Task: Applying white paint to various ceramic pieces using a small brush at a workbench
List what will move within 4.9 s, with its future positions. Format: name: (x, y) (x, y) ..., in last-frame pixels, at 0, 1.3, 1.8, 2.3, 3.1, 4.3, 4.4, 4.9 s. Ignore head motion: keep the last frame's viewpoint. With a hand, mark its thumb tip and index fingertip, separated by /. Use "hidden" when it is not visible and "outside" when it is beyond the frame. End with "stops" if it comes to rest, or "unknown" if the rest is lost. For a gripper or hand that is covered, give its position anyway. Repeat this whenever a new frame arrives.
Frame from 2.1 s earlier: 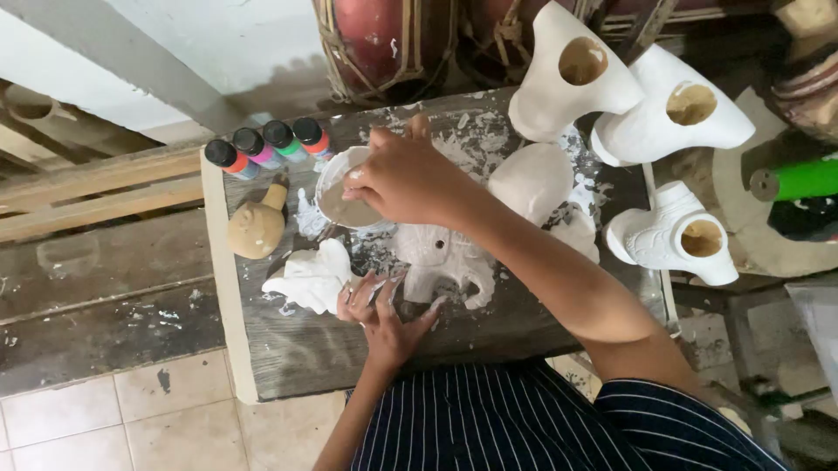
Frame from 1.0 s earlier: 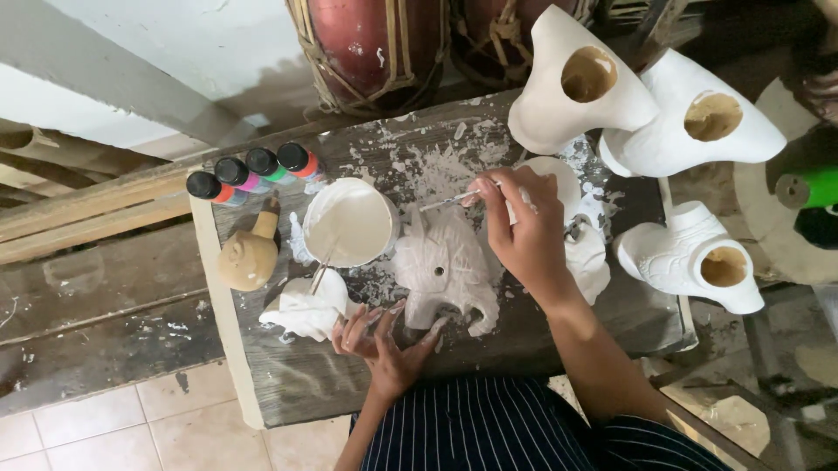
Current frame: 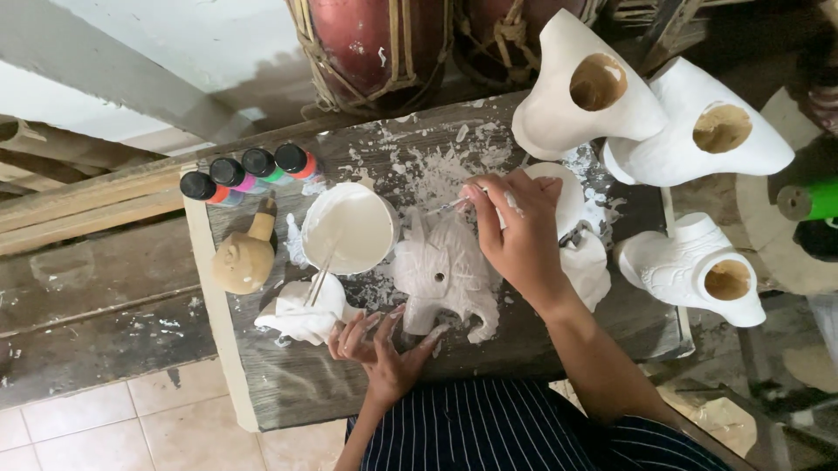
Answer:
thin paintbrush with a blue and white handle: (469, 198) (469, 215) (462, 198) (463, 211) (453, 191) (396, 210) (376, 216) (424, 205)
right hand: (472, 190)/(468, 195) (480, 200)/(474, 212) (479, 187)/(468, 193) (472, 190)/(465, 211) (470, 177)/(462, 178) (435, 192)/(414, 202) (387, 204)/(379, 213) (471, 175)/(450, 183)

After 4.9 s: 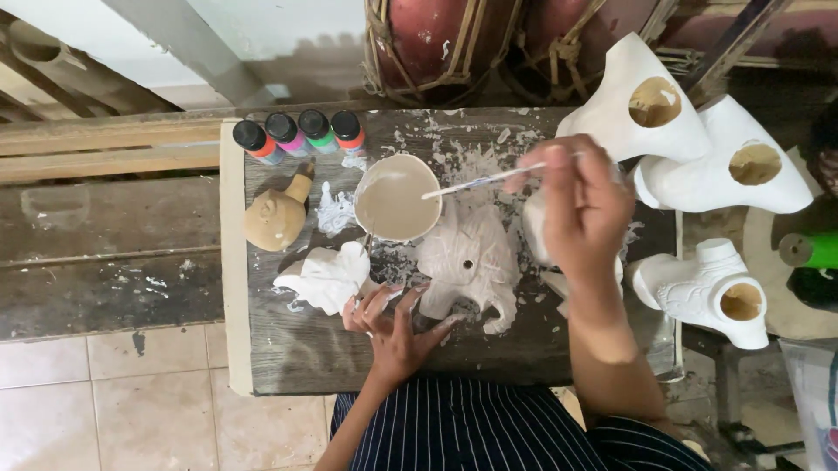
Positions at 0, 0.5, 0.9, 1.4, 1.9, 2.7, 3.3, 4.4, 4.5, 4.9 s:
thin paintbrush with a blue and white handle: (498, 178) (509, 204) (503, 210) (498, 203) (496, 204) (506, 198) (505, 209) (491, 209) (495, 222) (498, 232)
right hand: (553, 155)/(525, 163) (545, 188)/(527, 201) (536, 185)/(519, 205) (518, 172)/(506, 198) (516, 173)/(506, 199) (538, 171)/(519, 194) (532, 181)/(516, 205) (522, 188)/(504, 208) (511, 196)/(498, 222) (512, 203)/(500, 231)

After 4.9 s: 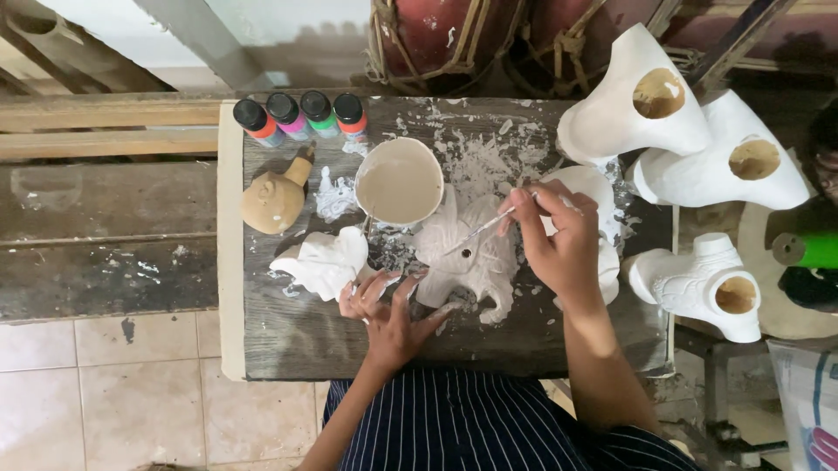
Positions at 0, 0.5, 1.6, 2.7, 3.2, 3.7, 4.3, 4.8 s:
thin paintbrush with a blue and white handle: (498, 220) (563, 191) (397, 160) stops
white carved puppet head with a curled headdress: (466, 253) (466, 253) (466, 253) (497, 236) (516, 241) (543, 327) (515, 364) (496, 328)
left hand: (448, 306)/(419, 280) (452, 306)/(418, 277) (431, 320)/(397, 287) (471, 302)/(443, 272) (460, 317)/(396, 274) (445, 401)/(366, 329) (428, 437)/(385, 325) (408, 376)/(410, 312)
right hand: (513, 188)/(500, 217) (646, 176)/(604, 188) (489, 178)/(505, 192) (543, 147)/(568, 172) (621, 160)/(584, 173) (705, 330)/(696, 282) (622, 352)/(632, 348) (615, 345)/(628, 326)

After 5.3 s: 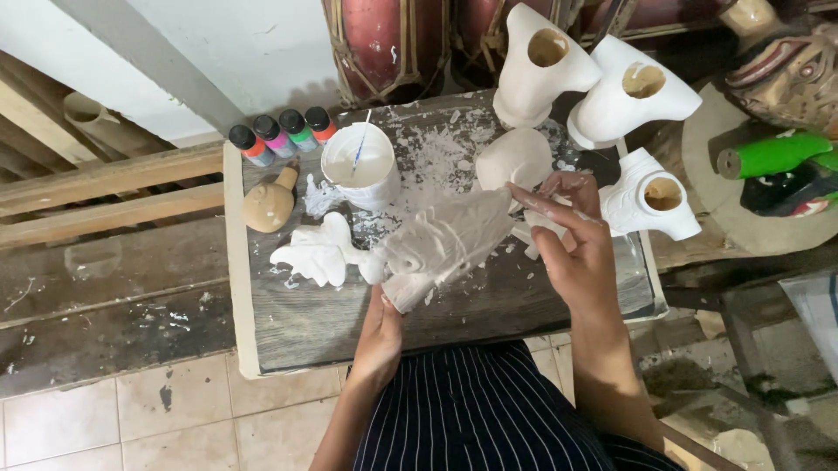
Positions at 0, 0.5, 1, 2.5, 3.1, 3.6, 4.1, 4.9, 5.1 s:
white carved puppet head with a curled headdress: (445, 242) (445, 238) (443, 226) (446, 216) (441, 213) (437, 214) (427, 211) (416, 206) (418, 204)
left hand: (387, 295)/(388, 265) (409, 300)/(391, 253) (419, 302)/(376, 257) (440, 286)/(415, 269) (426, 275)/(426, 300) (424, 276)/(432, 299) (414, 273)/(380, 262) (421, 265)/(406, 231) (427, 277)/(419, 228)
right hand: (531, 231)/(517, 192) (521, 203)/(496, 165) (494, 170)/(462, 141) (467, 147)/(460, 151) (461, 139)/(451, 148) (450, 141)/(450, 150) (449, 143)/(443, 154) (440, 145)/(432, 155) (440, 146)/(433, 156)

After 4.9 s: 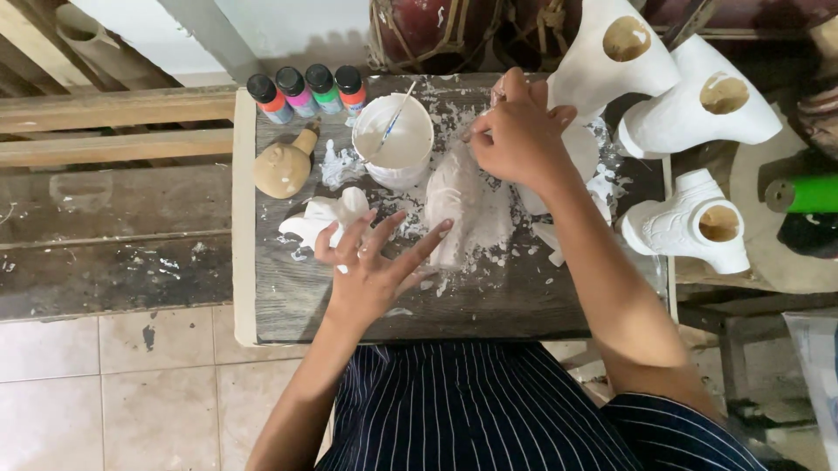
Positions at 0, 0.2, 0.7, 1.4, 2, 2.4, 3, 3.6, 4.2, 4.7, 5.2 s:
thin paintbrush with a blue and white handle: (394, 118) (394, 118) (394, 118) (392, 127) (428, 108) (555, 162) (543, 146) (539, 136) (539, 140) (542, 138) (534, 140)
left hand: (450, 264)/(443, 230) (451, 275)/(458, 228) (436, 275)/(455, 228) (434, 251)/(460, 236) (407, 228)/(453, 231) (463, 252)/(457, 232) (465, 258)/(459, 232) stops
right hand: (487, 135)/(474, 144) (486, 135)/(475, 144) (489, 136)/(468, 139) (411, 91)/(409, 78) (445, 72)/(437, 77) (606, 103)/(596, 124) (592, 98)/(581, 105) (589, 91)/(578, 104) (586, 93)/(575, 106) (592, 90)/(580, 105) (583, 93)/(570, 106)

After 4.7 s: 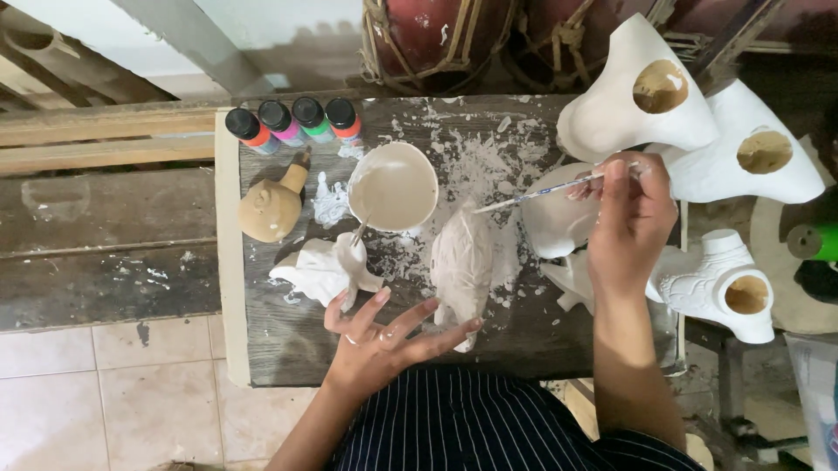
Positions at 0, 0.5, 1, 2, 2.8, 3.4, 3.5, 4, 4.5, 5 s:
thin paintbrush with a blue and white handle: (557, 188) (548, 192) (549, 203) (565, 236) (555, 236) (549, 249) (552, 233) (556, 250) (558, 267) (559, 272)
left hand: (474, 333)/(472, 322) (475, 334)/(472, 321) (474, 331)/(467, 321) (467, 325)/(468, 320) (465, 323)/(469, 324) (471, 326)/(468, 324) (470, 326)/(468, 324) (457, 324)/(467, 324) (446, 320)/(469, 321) (440, 324)/(466, 322)
right hand: (620, 165)/(605, 174) (611, 170)/(594, 178) (613, 181)/(597, 186) (631, 216)/(618, 225) (624, 219)/(606, 225) (614, 231)/(596, 230) (624, 222)/(603, 228) (630, 236)/(608, 247) (638, 257)/(622, 264) (638, 260)/(625, 267)

